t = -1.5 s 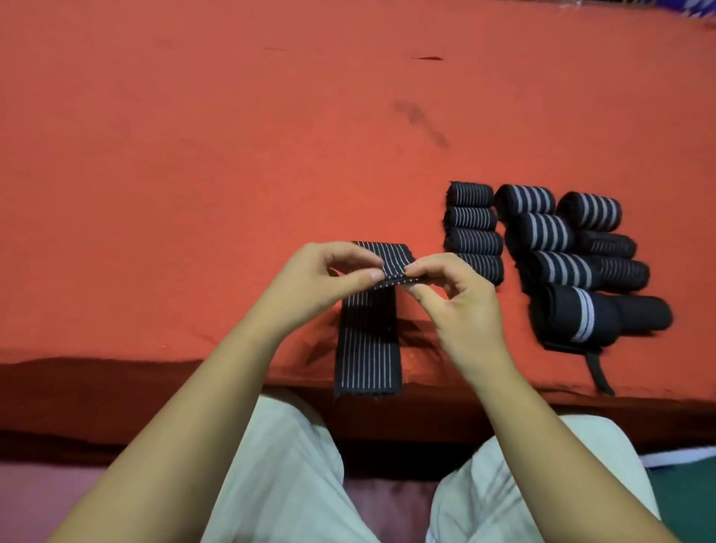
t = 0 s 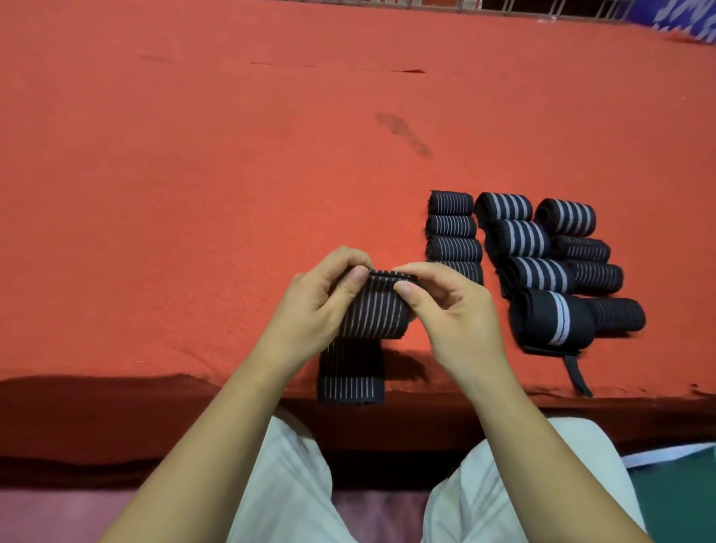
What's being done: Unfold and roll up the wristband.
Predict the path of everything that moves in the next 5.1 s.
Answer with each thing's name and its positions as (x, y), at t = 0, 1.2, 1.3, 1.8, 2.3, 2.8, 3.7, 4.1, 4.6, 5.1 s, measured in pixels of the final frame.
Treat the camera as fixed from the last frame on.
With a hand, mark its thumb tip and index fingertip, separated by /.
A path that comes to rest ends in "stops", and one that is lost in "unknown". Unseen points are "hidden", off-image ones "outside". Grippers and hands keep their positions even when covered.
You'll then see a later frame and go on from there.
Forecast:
black pinstriped wristband: (369, 313) (368, 299) (371, 297) (373, 293) (373, 285) (376, 287) (389, 279) (391, 278) (395, 281) (399, 276)
left hand: (364, 269)/(371, 276) (367, 274)/(370, 253) (365, 266)/(369, 251) (362, 255)/(369, 256) (362, 257)/(366, 254) (366, 260)/(370, 248) (381, 274)/(379, 241) (382, 280)/(385, 244) (384, 281)/(386, 242) (381, 290)/(385, 263)
right hand: (398, 286)/(391, 274) (389, 270)/(386, 253) (389, 273)/(390, 256) (386, 279)/(391, 256) (392, 275)/(387, 252) (390, 278)/(388, 251) (402, 258)/(398, 253) (415, 255)/(398, 258) (409, 261)/(402, 264) (411, 271)/(410, 258)

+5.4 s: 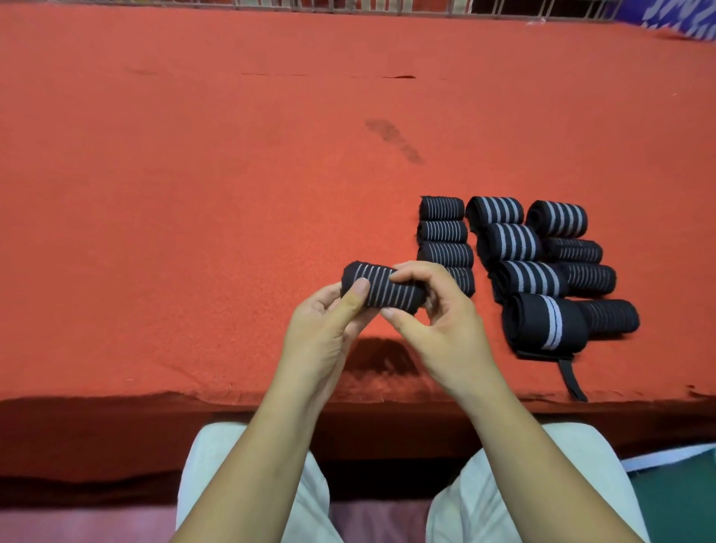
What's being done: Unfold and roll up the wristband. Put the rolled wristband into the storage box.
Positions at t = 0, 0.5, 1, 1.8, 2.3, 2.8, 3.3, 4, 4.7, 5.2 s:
black pinstriped wristband: (383, 287) (376, 299) (372, 306) (674, 271) outside outside outside outside stops
black pinstriped wristband roll: (460, 280) (460, 280) (446, 294) outside outside outside outside outside stops
dark thin-striped wristband roll: (610, 317) (610, 317) (610, 317) (610, 317) (610, 317) (610, 317) (610, 317) (610, 317) (610, 317) (591, 325)
left hand: (364, 285)/(374, 285) (371, 292)/(364, 277) (370, 306)/(361, 284) (693, 270)/(684, 241) outside outside outside outside (574, 293)/(572, 288) (565, 343)/(553, 302)
right hand: (385, 310)/(391, 280) (432, 279)/(428, 262) (443, 294)/(435, 276) outside outside outside outside outside (691, 350)/(689, 322) (607, 330)/(590, 310)

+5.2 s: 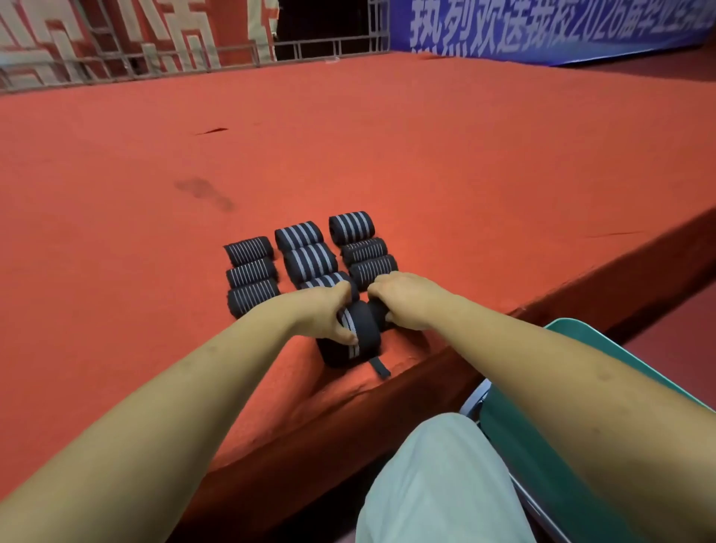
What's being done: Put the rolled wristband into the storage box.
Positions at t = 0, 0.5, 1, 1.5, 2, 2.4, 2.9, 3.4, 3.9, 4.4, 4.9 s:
large black roll with double stripe: (350, 334) (419, 306) (569, 364) (557, 384) (554, 400) (550, 400) (541, 392) stops
dark thin-striped wristband roll: (383, 311) (481, 296) (624, 386) (595, 412) (589, 420) (588, 420) (592, 415) stops
black pinstriped wristband roll: (253, 298) (253, 298) (253, 298) (253, 298) (253, 298) (253, 298) (253, 298) (253, 298) (260, 298) (262, 295) (423, 283)
wide grey-striped wristband roll: (330, 284) (330, 284) (330, 284) (330, 284) (330, 284) (330, 284) (330, 284) (330, 284) (324, 298) (335, 310) (504, 291)
left hand: (355, 338)/(341, 307) (433, 318)/(414, 287) (582, 380)/(577, 344) (568, 402)/(552, 363) (539, 392)/(539, 373) (534, 382)/(529, 373) (558, 375)/(547, 362) (389, 276)/(387, 269) (258, 300)/(252, 286) (270, 307)/(252, 290) (433, 287)/(423, 264)
right hand: (391, 311)/(378, 299) (480, 295)/(486, 269) (635, 391)/(650, 374) (604, 417)/(622, 410) (596, 421)/(613, 413) (599, 424)/(619, 422) (621, 420)/(637, 422) (501, 306)/(503, 289) (322, 299)/(325, 286) (322, 334)/(334, 301) (496, 287)/(487, 278)

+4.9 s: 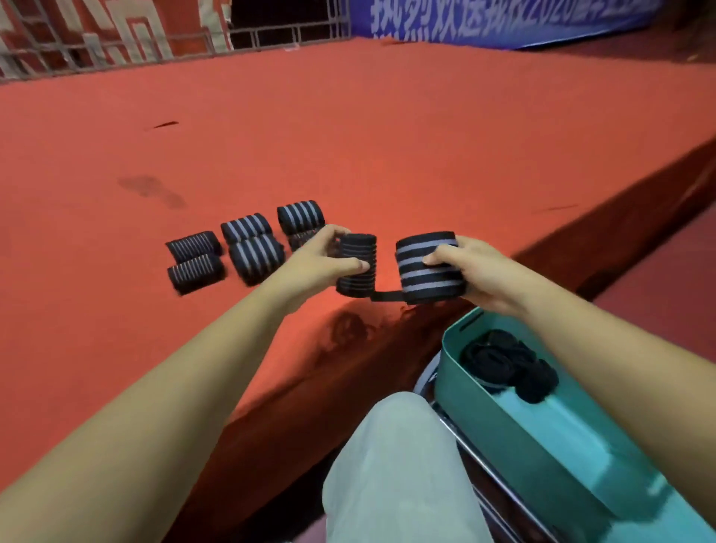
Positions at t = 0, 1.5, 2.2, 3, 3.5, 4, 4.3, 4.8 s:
black pinstriped wristband roll: (356, 265) (535, 380) (532, 381) (520, 387) (520, 387) (520, 387) (520, 387) hidden
wide grey-striped wristband roll: (430, 268) (557, 408) (557, 407) (564, 411) stops
black pinstriped wristband roll: (196, 273) hidden hidden hidden (207, 273) (234, 259) (355, 247) (501, 336)
dark thin-striped wristband roll: (328, 259) (328, 259) (328, 259) (328, 259) (313, 265) (342, 247) (427, 252) (543, 341)
left hand: (366, 269)/(357, 247) (523, 383)/(536, 368) (523, 385)/(524, 356) (279, 249)/(270, 243) (211, 277)/(201, 259) (245, 259)/(233, 245) (366, 249)/(363, 221) (505, 344)/(502, 318)
right hand: (424, 265)/(416, 257) (562, 413)/(583, 409) (561, 415)/(588, 405) (404, 259)/(412, 242) (312, 261)/(316, 255) (334, 254)/(342, 237) (418, 251)/(423, 234) (534, 349)/(548, 329)

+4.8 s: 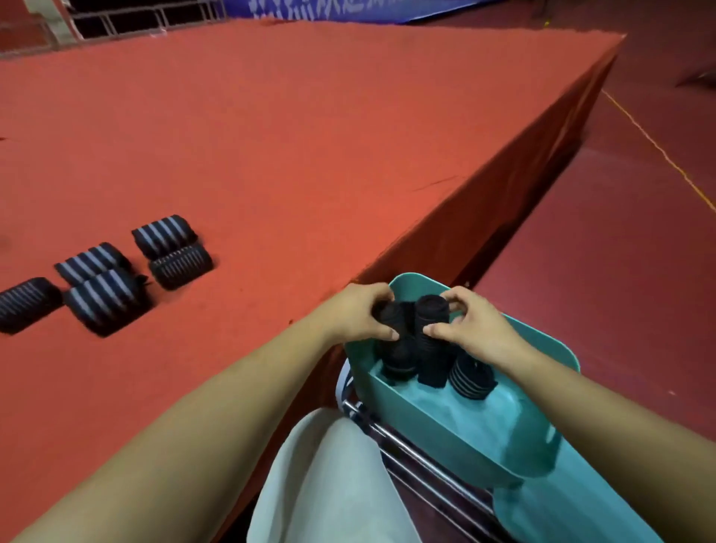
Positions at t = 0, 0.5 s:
black pinstriped wristband roll: (393, 328) (395, 356)
dark thin-striped wristband roll: (432, 325) (419, 372)
left hand: (396, 337)/(391, 309) (400, 374)/(397, 345)
right hand: (424, 335)/(433, 312) (420, 379)/(426, 364)

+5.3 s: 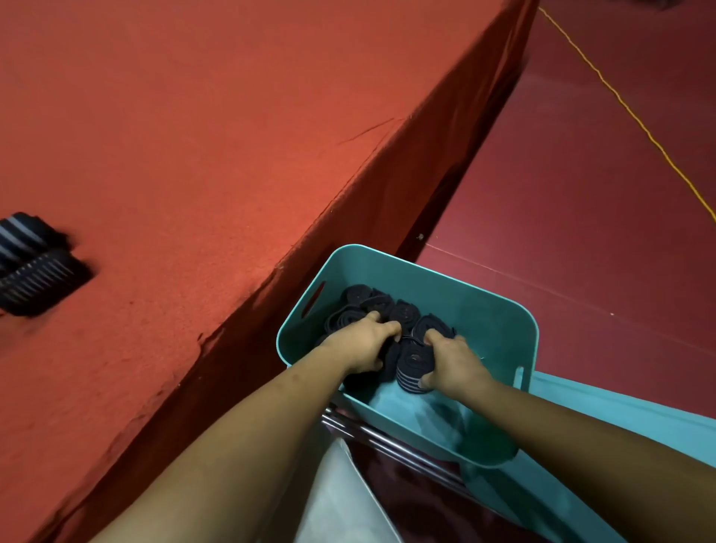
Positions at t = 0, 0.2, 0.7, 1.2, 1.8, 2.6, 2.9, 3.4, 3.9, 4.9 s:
black pinstriped wristband roll: (387, 356) (387, 357) (382, 359) (377, 369) hidden hidden hidden hidden hidden hidden
wide grey-striped wristband roll: outside outside outside outside outside outside outside (133, 289) (353, 332) (367, 381)
dark thin-striped wristband roll: (40, 282) (40, 282) (40, 282) (40, 282) (40, 282) (25, 296) (33, 284) (226, 270) (409, 323) (403, 390)
left hand: (379, 362)/(395, 337) (376, 366)/(391, 339) (374, 366)/(386, 332) (338, 308)/(333, 290) outside outside outside (112, 313)/(107, 262) (358, 356)/(353, 307) (361, 394)/(378, 354)
right hand: (419, 385)/(425, 347) (424, 383)/(427, 344) (417, 379)/(432, 350) (408, 328)/(429, 308) (84, 277)/(103, 239) (40, 292)/(12, 276) (22, 298)/(13, 257) (217, 282)/(226, 249) (404, 337)/(406, 308) (404, 400)/(404, 369)

